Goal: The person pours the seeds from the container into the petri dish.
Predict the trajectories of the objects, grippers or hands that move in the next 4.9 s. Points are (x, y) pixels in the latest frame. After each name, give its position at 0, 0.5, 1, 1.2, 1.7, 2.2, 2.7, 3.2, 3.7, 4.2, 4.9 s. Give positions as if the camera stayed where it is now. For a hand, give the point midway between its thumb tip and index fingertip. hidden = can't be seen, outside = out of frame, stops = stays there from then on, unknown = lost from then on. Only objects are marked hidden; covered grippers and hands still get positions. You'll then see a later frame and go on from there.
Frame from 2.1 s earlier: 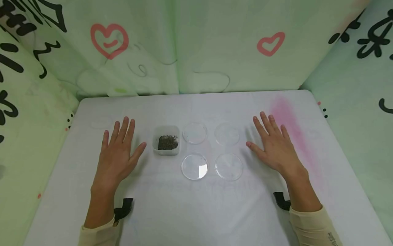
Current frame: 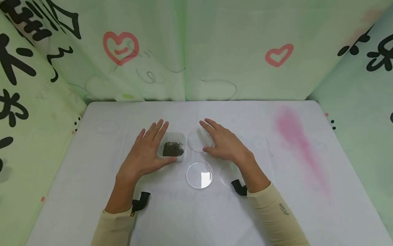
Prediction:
square translucent plastic container: (173, 147) (173, 147) (172, 147) (172, 146) (173, 137) (181, 129) (183, 127) (186, 126) (188, 126) (189, 128) (190, 129)
left hand: (178, 140) (178, 142) (177, 143) (178, 144) (179, 136) (184, 128) (187, 126) (191, 126) (191, 126) (194, 127) (195, 130)

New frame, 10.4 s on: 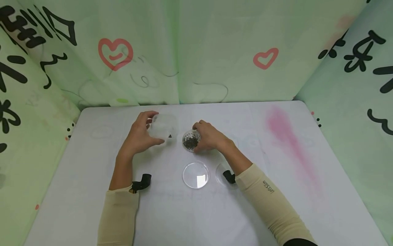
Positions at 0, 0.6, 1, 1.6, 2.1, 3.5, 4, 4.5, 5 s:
square translucent plastic container: (163, 128) (159, 135) stops
clear round petri dish lid: hidden hidden hidden (225, 139) (225, 139) (222, 139) (199, 137) (193, 138) (190, 139)
left hand: (167, 127) (162, 133) (162, 133) (167, 126) (200, 131) (200, 138) stops
right hand: (199, 140) (199, 140) (199, 140) (200, 137) (220, 134) (223, 138) (208, 137) (198, 140) (195, 141)

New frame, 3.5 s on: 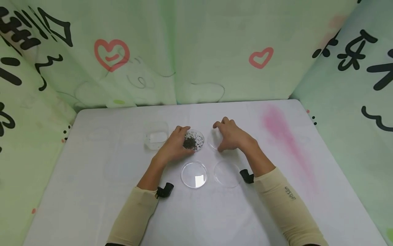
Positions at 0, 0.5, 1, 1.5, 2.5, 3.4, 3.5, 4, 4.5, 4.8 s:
clear round petri dish lid: (220, 138) (197, 137) (190, 138) (188, 139) (188, 139) (192, 141) stops
left hand: (198, 138) (197, 139) (196, 140) (195, 139) (194, 137) (167, 125) (164, 126) (161, 130) (161, 132) (164, 136)
right hand: (220, 138) (206, 136) (196, 140) (193, 141) (194, 138) (202, 157) (201, 161) (198, 173) stops

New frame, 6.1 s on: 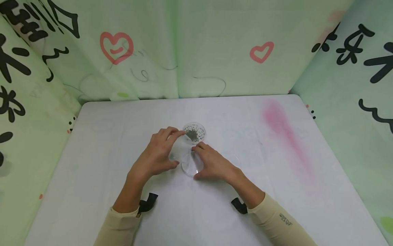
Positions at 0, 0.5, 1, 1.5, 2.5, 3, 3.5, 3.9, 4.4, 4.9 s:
square translucent plastic container: (180, 150) (183, 152) (185, 154) (187, 154) (190, 155) stops
left hand: (187, 148) (191, 149) (194, 152) stops

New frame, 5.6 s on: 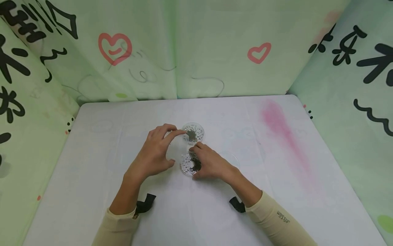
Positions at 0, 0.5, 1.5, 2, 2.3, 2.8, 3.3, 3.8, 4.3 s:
square translucent plastic container: (176, 147) (166, 140) (163, 139) stops
clear round petri dish lid: hidden hidden hidden (226, 163) (226, 163) (226, 164) (220, 158) (199, 161) (191, 163)
left hand: (184, 146) (173, 139) (169, 134) (196, 150) (202, 162) (201, 163) (199, 161) stops
right hand: (197, 163) (196, 163) (197, 162) (209, 159) (217, 162) (223, 165) (221, 159) (204, 159) (193, 163)

